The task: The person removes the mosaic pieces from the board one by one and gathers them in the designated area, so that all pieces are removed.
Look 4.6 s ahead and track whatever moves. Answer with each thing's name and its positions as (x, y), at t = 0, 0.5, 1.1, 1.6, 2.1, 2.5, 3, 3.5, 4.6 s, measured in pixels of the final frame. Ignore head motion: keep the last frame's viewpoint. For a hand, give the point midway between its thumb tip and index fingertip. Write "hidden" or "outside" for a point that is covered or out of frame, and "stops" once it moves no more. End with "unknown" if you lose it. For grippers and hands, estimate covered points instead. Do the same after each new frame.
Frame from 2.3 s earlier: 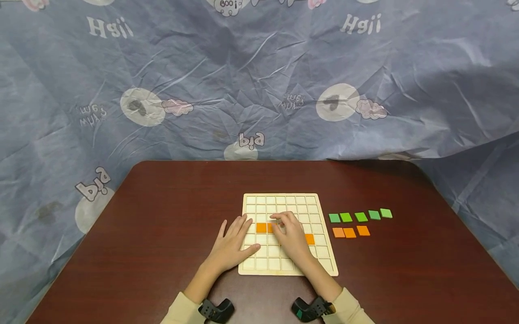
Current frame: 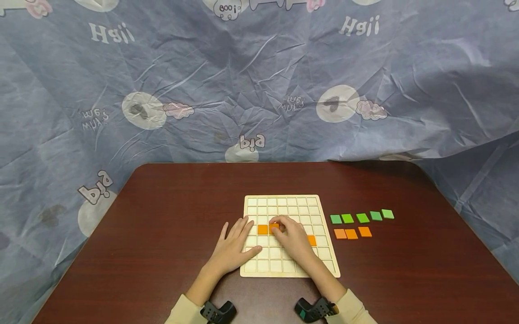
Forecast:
orange square tile: (275, 226) (297, 220) (364, 221) (378, 227) (378, 229) stops
right hand: (276, 227) (300, 219) (367, 217) (382, 223) (384, 225) (385, 226) (385, 226) (388, 224) (327, 222)

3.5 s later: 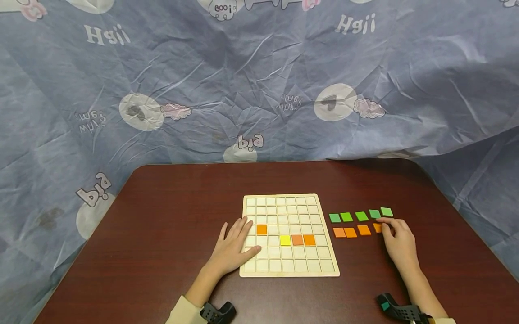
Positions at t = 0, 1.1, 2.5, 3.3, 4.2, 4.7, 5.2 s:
orange square tile: (262, 229) (262, 229) (262, 230) (262, 229) (267, 225) (325, 216) (389, 218)
right hand: (387, 222) (325, 221) (264, 229) (265, 228) (271, 224) (327, 215) (394, 214)

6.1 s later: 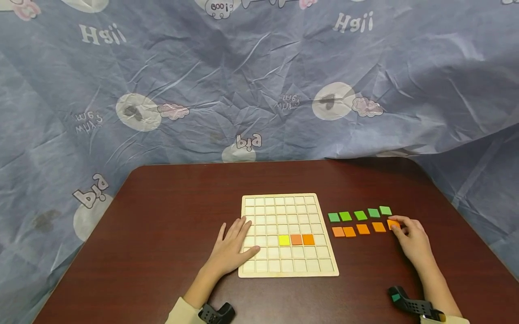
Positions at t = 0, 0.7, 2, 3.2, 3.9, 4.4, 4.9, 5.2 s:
orange square tile: (308, 239) (308, 239) (308, 239) (308, 240) (309, 241) (311, 240) (337, 242) (344, 246)
right hand: (398, 222) (397, 223) (336, 223) (314, 239) (314, 241) (316, 240) (341, 241) (348, 244)

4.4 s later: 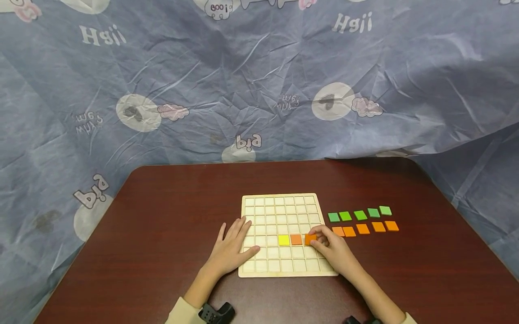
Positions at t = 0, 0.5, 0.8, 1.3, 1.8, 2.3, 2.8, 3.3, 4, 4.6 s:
orange square tile: (311, 239) (336, 241) (344, 245) stops
right hand: (316, 239) (341, 240) (348, 244) (347, 245) (347, 245) (345, 240) (310, 233) (298, 235) stops

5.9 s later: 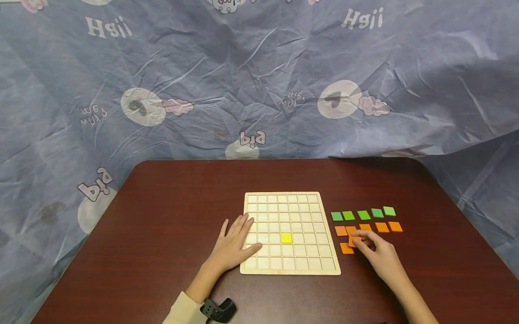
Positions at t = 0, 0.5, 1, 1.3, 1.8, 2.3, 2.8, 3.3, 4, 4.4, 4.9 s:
right hand: (357, 237) (366, 240) (364, 242) (364, 242) (369, 234) (347, 231) (309, 228) (294, 232) (293, 237) stops

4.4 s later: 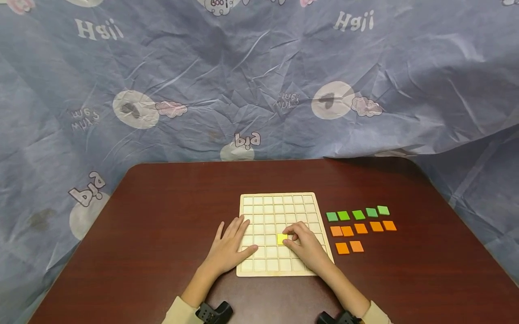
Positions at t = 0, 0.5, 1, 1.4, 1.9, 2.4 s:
yellow square tile: (282, 238) (283, 241) (305, 227) (350, 225) (372, 236) (371, 241)
right hand: (289, 239) (288, 239) (308, 225) (353, 223) (373, 233) (373, 239)

